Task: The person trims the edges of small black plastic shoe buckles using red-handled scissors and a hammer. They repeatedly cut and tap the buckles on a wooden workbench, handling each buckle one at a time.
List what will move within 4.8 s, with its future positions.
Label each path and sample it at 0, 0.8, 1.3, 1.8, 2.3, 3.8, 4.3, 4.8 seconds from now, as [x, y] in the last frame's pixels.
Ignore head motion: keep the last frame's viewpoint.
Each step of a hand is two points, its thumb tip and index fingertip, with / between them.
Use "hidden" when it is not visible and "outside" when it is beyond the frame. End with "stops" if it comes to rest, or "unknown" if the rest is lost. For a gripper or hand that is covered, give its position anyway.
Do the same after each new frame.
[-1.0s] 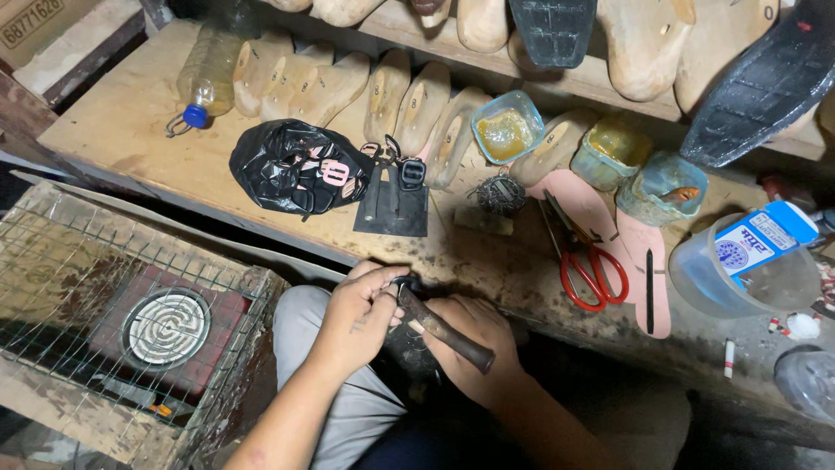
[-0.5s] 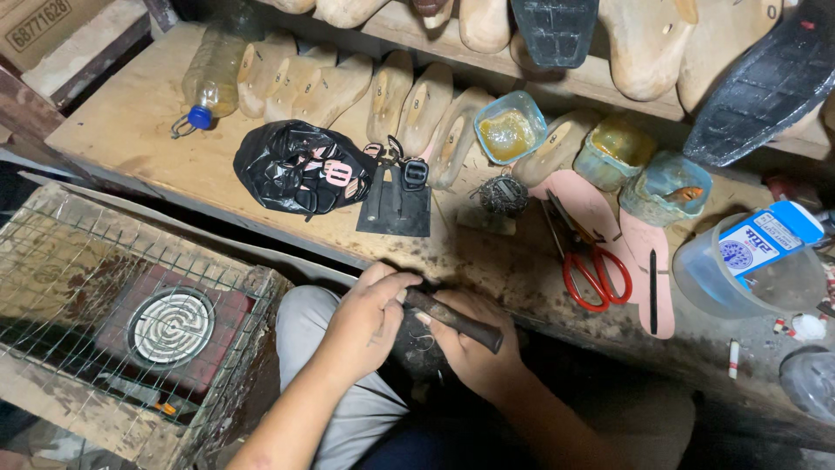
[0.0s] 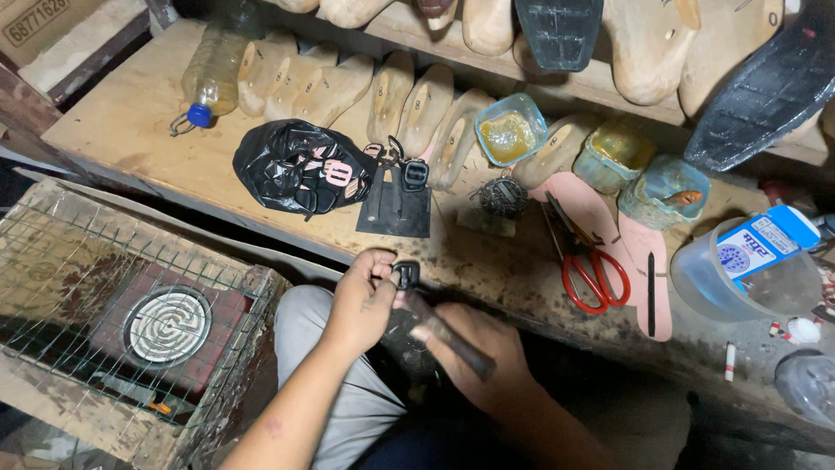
small black plastic buckle: [406, 275] [406, 262] [407, 260] [408, 260] [409, 258] [410, 256] [408, 244] [414, 253]
dark metal hammer: [449, 336] [442, 255] [442, 254] [441, 256] [440, 250] [444, 250] [449, 234] [470, 289]
left hand: [393, 281]/[397, 261] [399, 276]/[389, 259] [405, 272]/[393, 248] [407, 272]/[393, 247] [408, 272]/[392, 246] [406, 270]/[405, 261] [402, 255]/[398, 254] [404, 256]/[408, 240]
right hand: [421, 341]/[432, 325] [424, 280]/[418, 257] [423, 275]/[422, 254] [434, 280]/[427, 258] [432, 276]/[418, 252] [436, 272]/[432, 251] [464, 258]/[458, 230] [461, 298]/[457, 270]

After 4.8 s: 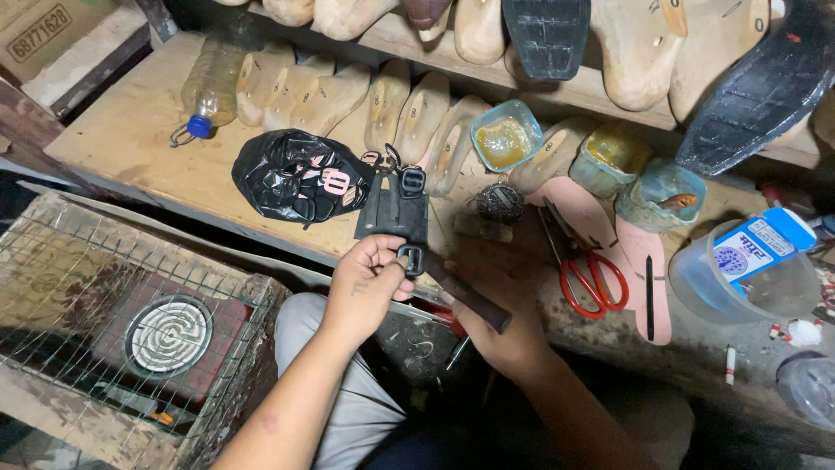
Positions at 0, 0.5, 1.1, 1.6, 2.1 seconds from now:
small black plastic buckle: [411, 260] [423, 283] [409, 266] [414, 271] [415, 276]
dark metal hammer: [467, 295] [467, 299] [470, 306] [448, 264] [440, 261]
left hand: [401, 262]/[405, 246] [413, 283]/[424, 269] [398, 268]/[402, 256] [412, 295]/[409, 277] [413, 291]/[412, 279]
right hand: [459, 304]/[454, 276] [449, 313]/[443, 298] [468, 325]/[461, 310] [452, 287]/[448, 269] [429, 280]/[424, 264]

